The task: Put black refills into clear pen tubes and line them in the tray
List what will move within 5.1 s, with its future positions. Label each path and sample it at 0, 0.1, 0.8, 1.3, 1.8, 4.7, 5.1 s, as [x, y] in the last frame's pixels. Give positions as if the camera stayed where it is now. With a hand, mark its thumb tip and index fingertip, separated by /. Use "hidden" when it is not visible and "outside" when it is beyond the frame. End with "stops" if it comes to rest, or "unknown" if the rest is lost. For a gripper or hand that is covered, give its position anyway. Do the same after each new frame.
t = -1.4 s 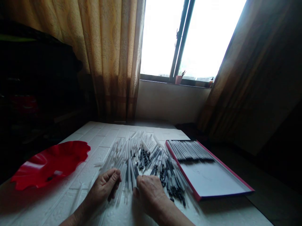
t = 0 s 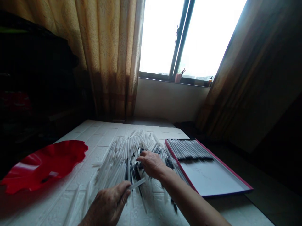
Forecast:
clear pen tube: [132, 187] [131, 187] [132, 190] [132, 188] [134, 190] [136, 193] [136, 194]
black pen refill: hidden hidden [159, 164] [158, 169] [147, 179] hidden hidden
left hand: [128, 191]/[133, 189] [129, 190]/[132, 189] [130, 195]/[132, 193] [130, 195]/[133, 193] [131, 196]/[133, 194] [134, 198]/[137, 197] [132, 200]/[136, 199]
right hand: [144, 163]/[137, 163] [142, 163]/[138, 165] [173, 156]/[171, 157] [175, 157]/[174, 158] [159, 167]/[158, 170] [150, 188]/[148, 187] [152, 188]/[150, 192]

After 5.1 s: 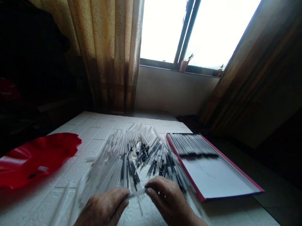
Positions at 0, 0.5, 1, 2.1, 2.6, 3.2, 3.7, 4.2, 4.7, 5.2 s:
clear pen tube: [130, 195] [131, 199] [130, 195] [130, 197] [130, 196] [130, 197] [130, 197] [132, 197] [137, 189] [139, 189]
left hand: [125, 203]/[130, 200] [126, 203]/[132, 200] [126, 200]/[130, 199] [126, 203]/[130, 201] [126, 202]/[130, 201] [125, 202]/[130, 202] [126, 201]/[130, 201] [127, 202]/[130, 200] [123, 196]/[127, 195] [123, 195]/[121, 207]
right hand: [148, 190]/[146, 193] [149, 187]/[152, 205] [151, 190]/[149, 194] [149, 191]/[150, 199] [152, 194]/[149, 194] [149, 191]/[151, 202] [150, 194]/[150, 198] [150, 191]/[153, 203] [154, 181]/[160, 196] [155, 181]/[159, 195]

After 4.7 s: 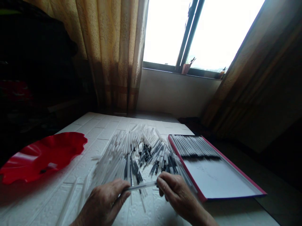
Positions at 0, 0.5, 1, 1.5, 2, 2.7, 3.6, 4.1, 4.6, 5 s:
clear pen tube: [141, 186] [143, 186] [141, 195] [140, 199] [143, 195] [143, 199] [142, 198] [143, 188] [139, 191] [138, 194]
small clear end plug: hidden hidden hidden hidden hidden hidden [109, 161] [122, 179] [121, 181] hidden
left hand: [128, 192]/[131, 192] [128, 191]/[125, 203] [129, 196]/[129, 199] [127, 195]/[128, 198] [93, 158]/[100, 151] [91, 161]/[95, 161] [112, 163]/[110, 159] [122, 177]/[120, 177] [126, 181]/[122, 181] [129, 196]/[127, 195]
right hand: [157, 179]/[162, 193] [158, 179]/[161, 192] [152, 190]/[147, 188] [147, 205]/[142, 205] [149, 199]/[149, 208] [150, 206]/[147, 206] [150, 205]/[148, 207] [148, 194]/[143, 196] [146, 196]/[144, 200] [146, 198]/[143, 201]

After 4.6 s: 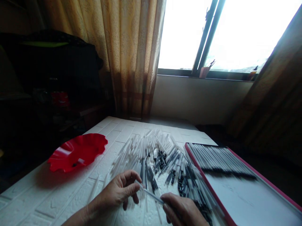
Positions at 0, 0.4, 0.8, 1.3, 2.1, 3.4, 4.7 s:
clear pen tube: [155, 198] [154, 202] [157, 200] [154, 204] [154, 213] [155, 206] [160, 205]
left hand: [143, 185]/[139, 184] [146, 201]/[144, 200] [144, 190]/[134, 205] [148, 200]/[137, 215] [146, 210]/[136, 224] [151, 203]/[138, 217] [144, 191]/[140, 200]
right hand: [163, 205]/[160, 210] [163, 208]/[159, 210] [165, 208]/[161, 208] [163, 211]/[161, 217] [160, 219]/outside [165, 214]/[159, 211] [176, 217]/[171, 217]

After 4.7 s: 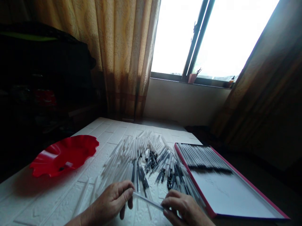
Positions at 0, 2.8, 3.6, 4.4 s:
left hand: [135, 189]/[132, 199] [139, 200]/[134, 210] [121, 165]/[120, 175] [124, 167]/[122, 176]
right hand: [165, 211]/[160, 212] [185, 154]/[184, 155] [133, 187]/[126, 183] [130, 182]/[131, 185]

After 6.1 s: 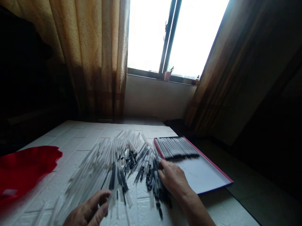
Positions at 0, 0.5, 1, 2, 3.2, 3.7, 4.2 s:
clear pen tube: hidden hidden [108, 205] [110, 206] [112, 205] [112, 211] [113, 213]
black pen refill: hidden hidden [137, 178] [117, 198] hidden hidden hidden
black pen tip: hidden hidden hidden hidden hidden [140, 200] [134, 201]
right hand: [162, 171]/[160, 170] [160, 166]/[153, 163] [147, 167]/[142, 173] [120, 198]/[117, 189] [161, 202]/[158, 204] [142, 205]/[140, 202] [132, 207]/[128, 203]

